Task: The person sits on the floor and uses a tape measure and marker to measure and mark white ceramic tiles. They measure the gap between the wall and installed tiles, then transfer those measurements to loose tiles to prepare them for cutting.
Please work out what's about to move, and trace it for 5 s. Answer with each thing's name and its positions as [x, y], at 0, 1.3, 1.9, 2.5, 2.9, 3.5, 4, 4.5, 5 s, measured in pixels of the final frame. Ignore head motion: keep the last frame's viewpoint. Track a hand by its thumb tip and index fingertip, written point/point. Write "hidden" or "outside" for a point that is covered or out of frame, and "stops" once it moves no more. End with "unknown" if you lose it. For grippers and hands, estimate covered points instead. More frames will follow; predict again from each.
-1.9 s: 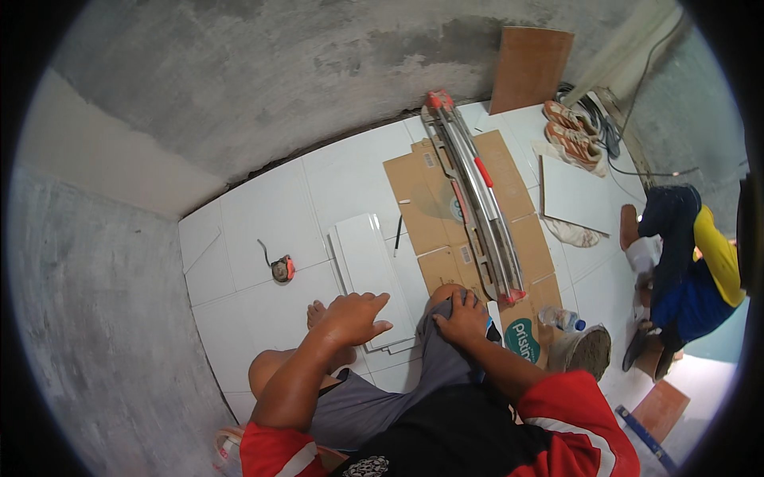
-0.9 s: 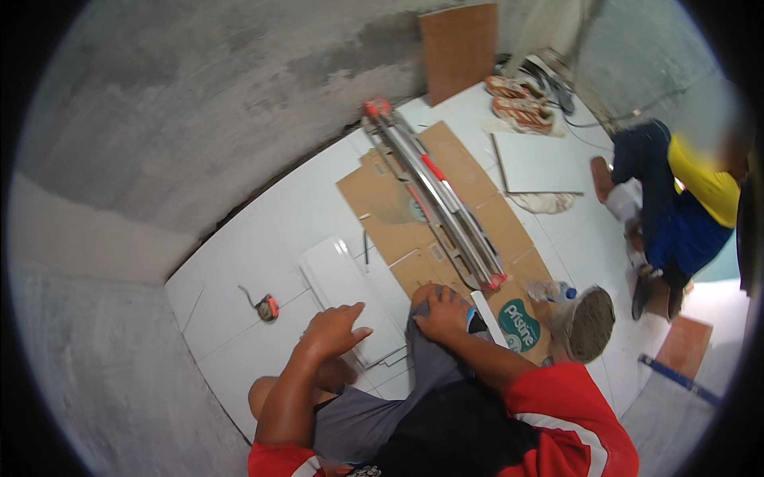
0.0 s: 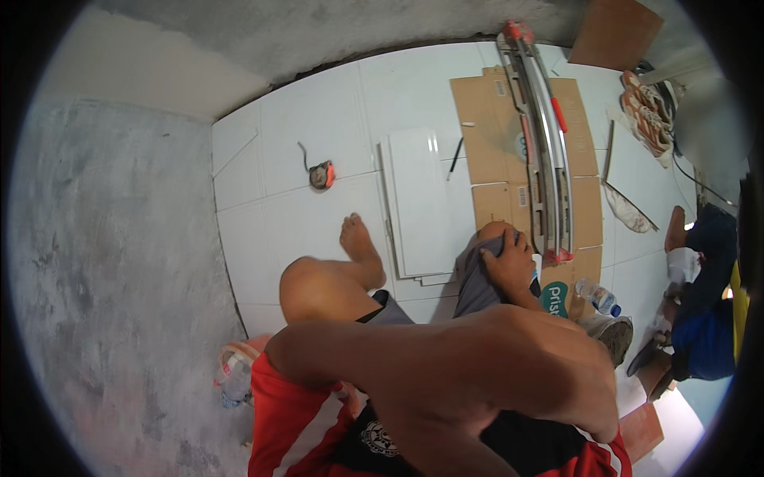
white rectangular ceramic tiles: [419, 205] [419, 205] [419, 205] [417, 202] [413, 204] [411, 202] [403, 191] [406, 198] [404, 191]
left hand: outside/[601, 434] [468, 284]/[479, 248] [426, 206]/[431, 178] [396, 180]/[367, 176] [395, 189]/[369, 183] [386, 186]/[372, 181] [400, 163]/[382, 164] [402, 173]/[388, 178] [385, 150]/[359, 121]
right hand: [487, 254]/[512, 231] [413, 231]/[448, 205] [431, 235]/[455, 217] [433, 227]/[443, 211] [426, 232]/[434, 211] [419, 227]/[427, 208] [415, 230]/[423, 212] [417, 228]/[428, 215] [414, 227]/[429, 205]

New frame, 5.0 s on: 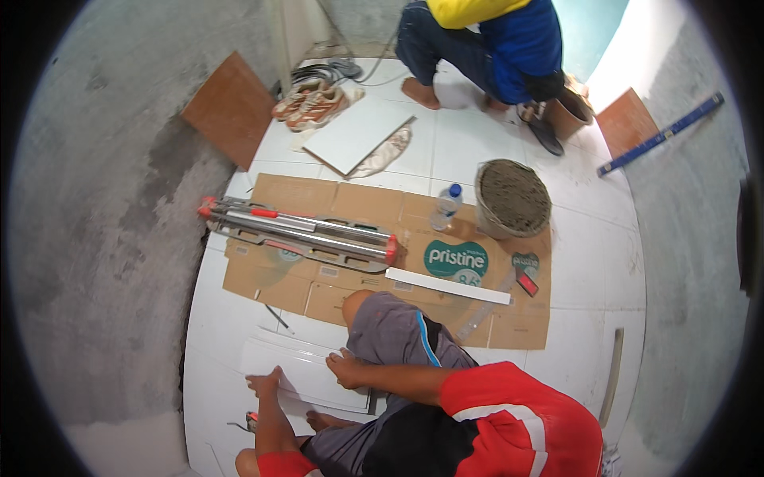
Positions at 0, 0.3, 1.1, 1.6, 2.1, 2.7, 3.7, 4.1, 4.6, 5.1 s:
orange and black tape measure: [252, 421] [252, 421] [252, 421] [252, 421] [252, 421] [269, 418] [278, 407] [293, 424] [307, 445] [269, 432]
black marker pencil: [278, 317] [278, 317] [278, 317] [287, 317] [296, 313] [339, 334] [287, 378] [293, 391] [260, 352] [297, 301]
left hand: [273, 369]/[242, 375] [265, 322]/[237, 305] [283, 406]/[271, 403] [328, 414]/[311, 411] [344, 412]/[315, 406] [285, 415]/[263, 415] [308, 402]/[287, 375] [312, 407]/[316, 393] [320, 420]/[331, 422] [262, 420]/[269, 419]
right hand: [339, 379]/[326, 358] [343, 378]/[334, 362] [345, 371]/[345, 360] [295, 317]/[303, 306] [306, 310]/[312, 307] [348, 329]/[346, 326] [294, 380]/[299, 376] [313, 392]/[318, 390] [277, 336]/[273, 343] [301, 296]/[312, 301]

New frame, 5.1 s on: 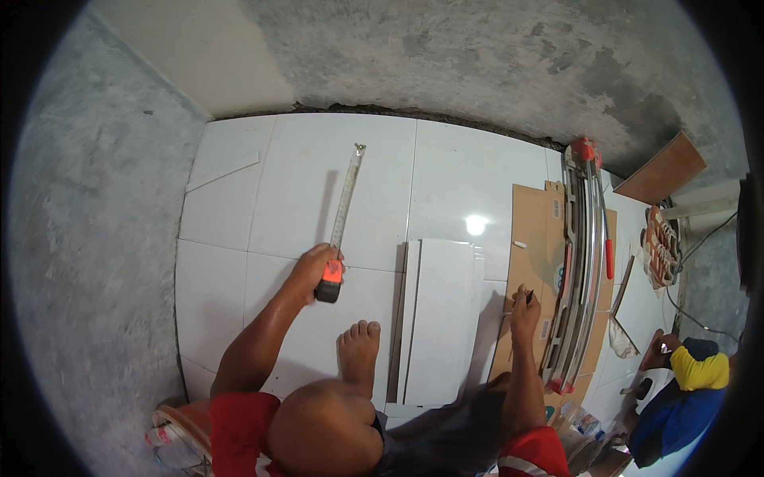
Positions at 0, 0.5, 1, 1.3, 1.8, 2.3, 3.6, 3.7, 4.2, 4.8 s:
orange and black tape measure: [330, 281] [320, 228] [264, 198] [264, 196] [270, 201] [277, 199] [275, 176] [275, 173] [277, 165] [276, 165]
black marker pencil: [529, 298] [523, 301] [524, 220] [494, 183] [484, 184] stops
left hand: [335, 249]/[340, 259] [321, 208]/[323, 212] [261, 178]/[266, 185] [261, 175]/[266, 185] [264, 180]/[269, 192] [267, 179]/[268, 192] [273, 151]/[275, 157] [272, 148]/[273, 152] [272, 140]/[275, 147] [272, 131]/[274, 148]
right hand: [522, 286]/[514, 297] [519, 289]/[515, 300] [522, 212]/[519, 211] [489, 182]/[493, 176] [478, 189]/[483, 181] stops

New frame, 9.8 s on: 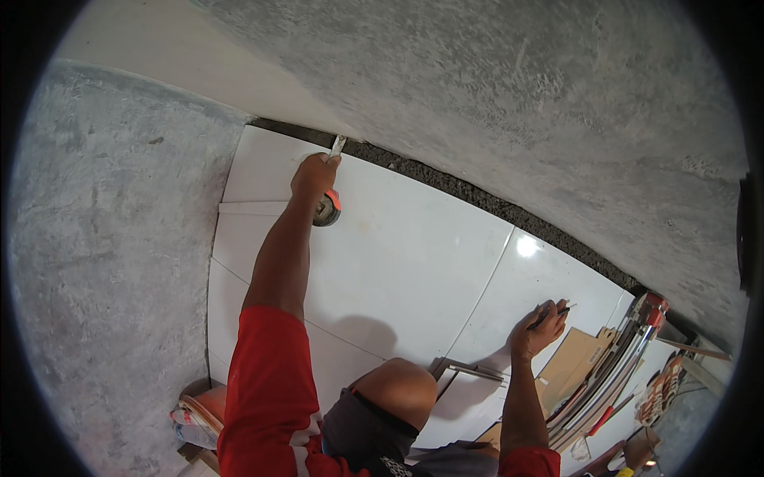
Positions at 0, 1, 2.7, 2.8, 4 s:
left hand: [337, 158]/[329, 172] [335, 156]/[325, 157] stops

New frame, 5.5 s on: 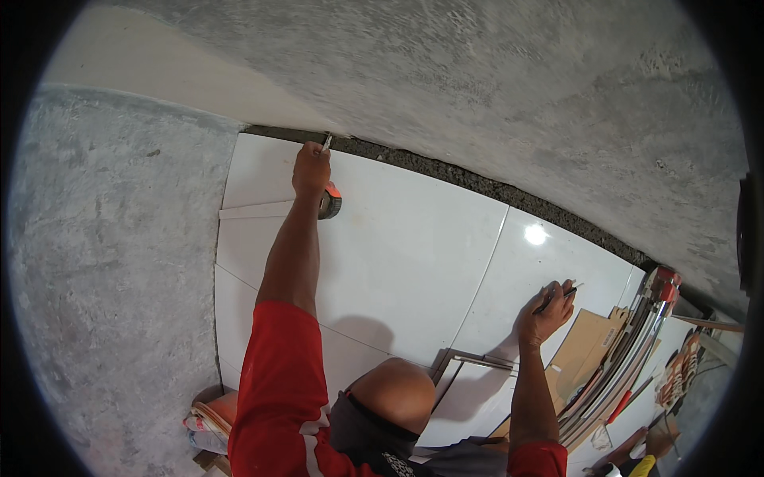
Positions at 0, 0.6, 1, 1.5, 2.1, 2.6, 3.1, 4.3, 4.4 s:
orange and black tape measure: [330, 202] [327, 202] [325, 202] [324, 203] [325, 202] [323, 200] [324, 199] [412, 289] [445, 322]
left hand: [327, 150]/[321, 151] [325, 150]/[321, 151] [325, 150]/[321, 154] [322, 155]/[323, 158] [323, 153]/[322, 153] [320, 150]/[321, 148] [320, 149]/[320, 148] [426, 231]/[425, 228] [476, 268]/[473, 264]

